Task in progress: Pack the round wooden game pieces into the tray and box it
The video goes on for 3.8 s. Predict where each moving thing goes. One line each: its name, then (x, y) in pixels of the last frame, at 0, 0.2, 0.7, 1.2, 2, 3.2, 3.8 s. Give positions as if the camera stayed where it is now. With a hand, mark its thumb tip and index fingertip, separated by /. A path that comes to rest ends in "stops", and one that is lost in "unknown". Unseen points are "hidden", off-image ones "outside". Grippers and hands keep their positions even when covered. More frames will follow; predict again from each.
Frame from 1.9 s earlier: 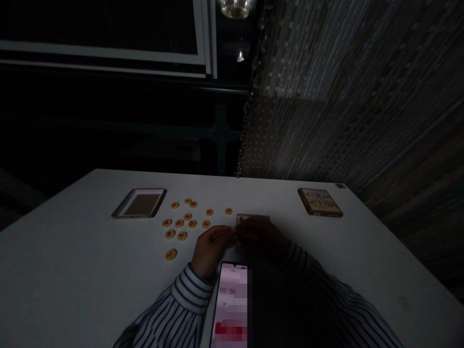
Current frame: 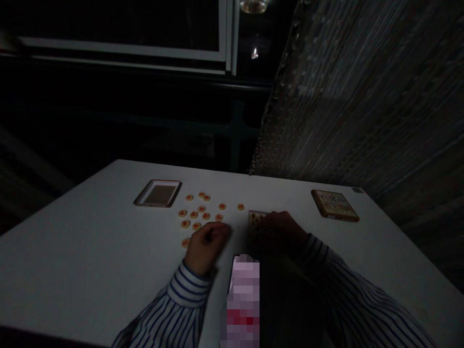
round wooden game piece: (183, 213) (183, 213) (183, 213) (181, 212) (213, 216) (243, 223) (241, 221)
left hand: (228, 231)/(227, 227) (207, 233)/(206, 225) (176, 228)/(176, 221) (180, 215)/(183, 208) (212, 221)/(215, 210) (242, 222)/(239, 220) (240, 221)/(237, 219)
right hand: (259, 237)/(263, 232) (248, 231)/(250, 230) (218, 227)/(218, 224) (209, 222)/(207, 218) (230, 218)/(228, 217) (250, 222)/(244, 222) (245, 224)/(243, 220)

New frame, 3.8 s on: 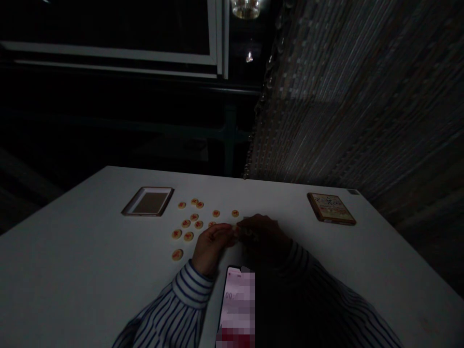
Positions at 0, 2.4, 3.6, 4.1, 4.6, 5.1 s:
round wooden game piece: (212, 224) (212, 224) (213, 226) (224, 230) (235, 232) (234, 234)
left hand: (233, 231)/(231, 228) (223, 252)/(225, 247) (192, 232)/(197, 224) (220, 229)/(225, 228) (234, 235)/(234, 231) (233, 236)/(231, 231)
right hand: (239, 234)/(238, 229) (260, 242)/(258, 236) (210, 229)/(213, 224) (223, 232)/(224, 229) (237, 234)/(234, 233) (240, 232)/(236, 231)

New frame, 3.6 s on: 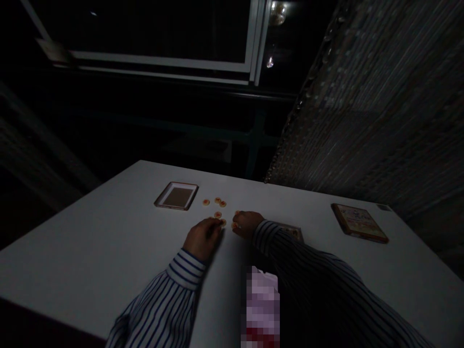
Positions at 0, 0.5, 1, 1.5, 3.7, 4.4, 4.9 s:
round wooden game piece: (236, 226) (252, 231) (265, 235) (264, 236) hidden hidden hidden
left hand: (221, 229)/(224, 222) (248, 229)/(252, 229) (262, 237)/(261, 233) (261, 238)/(258, 232) (256, 238)/(254, 236) (251, 251)/(253, 247) (207, 249)/(206, 240)
right hand: (234, 228)/(236, 224) (251, 232)/(251, 230) (264, 236)/(259, 235) (267, 235)/(262, 233) (278, 242)/(278, 237) (274, 231)/(269, 228) (239, 240)/(237, 237)

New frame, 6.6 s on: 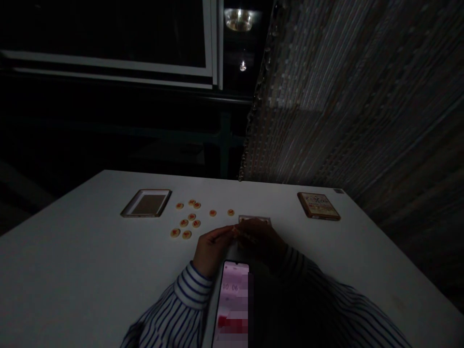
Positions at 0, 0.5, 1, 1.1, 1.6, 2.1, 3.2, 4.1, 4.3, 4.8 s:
round wooden game piece: (186, 234) (186, 234) (186, 234) (186, 234) (186, 234) (186, 234) (186, 234) (187, 233) (196, 233) (225, 231)
left hand: (235, 233)/(237, 227) (231, 236)/(232, 233) (230, 238)/(231, 235) (230, 238)/(232, 235) (230, 239)/(232, 236) (230, 239)/(232, 236) (196, 241)/(197, 235) (189, 236)/(187, 228) (198, 236)/(198, 228) (226, 237)/(223, 227)
right hand: (237, 236)/(234, 230) (254, 235)/(253, 232) (251, 241)/(254, 238) (251, 241)/(254, 238) (253, 242)/(256, 240) (243, 241)/(248, 238) (249, 219)/(244, 217) (203, 236)/(201, 231) (208, 232)/(206, 229) (227, 230)/(229, 230)

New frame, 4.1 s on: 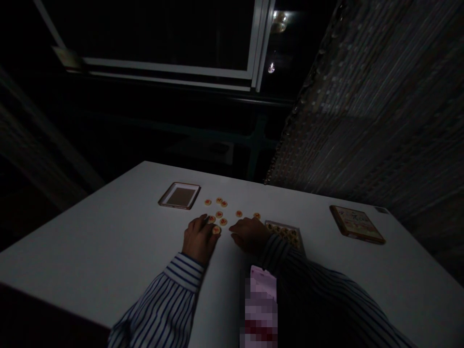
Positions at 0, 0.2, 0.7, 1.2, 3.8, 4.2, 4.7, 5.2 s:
round wooden game piece: (216, 230) (227, 232) (258, 235) (276, 236) hidden hidden hidden hidden
round wooden game piece: (205, 227) (205, 227) (205, 227) (205, 227) (205, 227) (205, 227) (204, 227) (221, 230)
left hand: (218, 233)/(216, 225) (229, 235)/(228, 227) (259, 241)/(255, 230) (277, 240)/(277, 234) (252, 246)/(254, 242) (226, 240)/(227, 236) (207, 230)/(203, 225) (226, 234)/(221, 228)
right hand: (233, 236)/(230, 231) (238, 233)/(235, 230) (260, 235)/(260, 235) (277, 245)/(274, 242) (289, 235)/(285, 234) (266, 226)/(266, 229) (228, 228)/(228, 226) (235, 232)/(232, 230)

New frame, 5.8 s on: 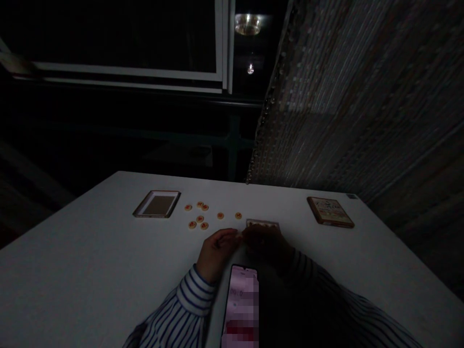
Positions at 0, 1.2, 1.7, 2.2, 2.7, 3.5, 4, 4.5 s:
round wooden game piece: (240, 235) (284, 239) (282, 240) hidden hidden hidden hidden hidden
round wooden game piece: (200, 218) (200, 218) (200, 218) (200, 218) (200, 218) (202, 214) (234, 224) (253, 228)
left hand: (241, 239)/(238, 234) (238, 238)/(238, 236) (237, 239)/(237, 236) (236, 239)/(237, 237) (219, 239)/(221, 236) (203, 215)/(207, 210) (236, 226)/(238, 216) (253, 232)/(251, 227)
right hand: (246, 238)/(242, 238) (283, 244)/(276, 236) (283, 246)/(277, 239) (284, 246)/(278, 241) (265, 237)/(266, 234) (230, 221)/(226, 218) (237, 225)/(239, 222) (259, 231)/(254, 228)

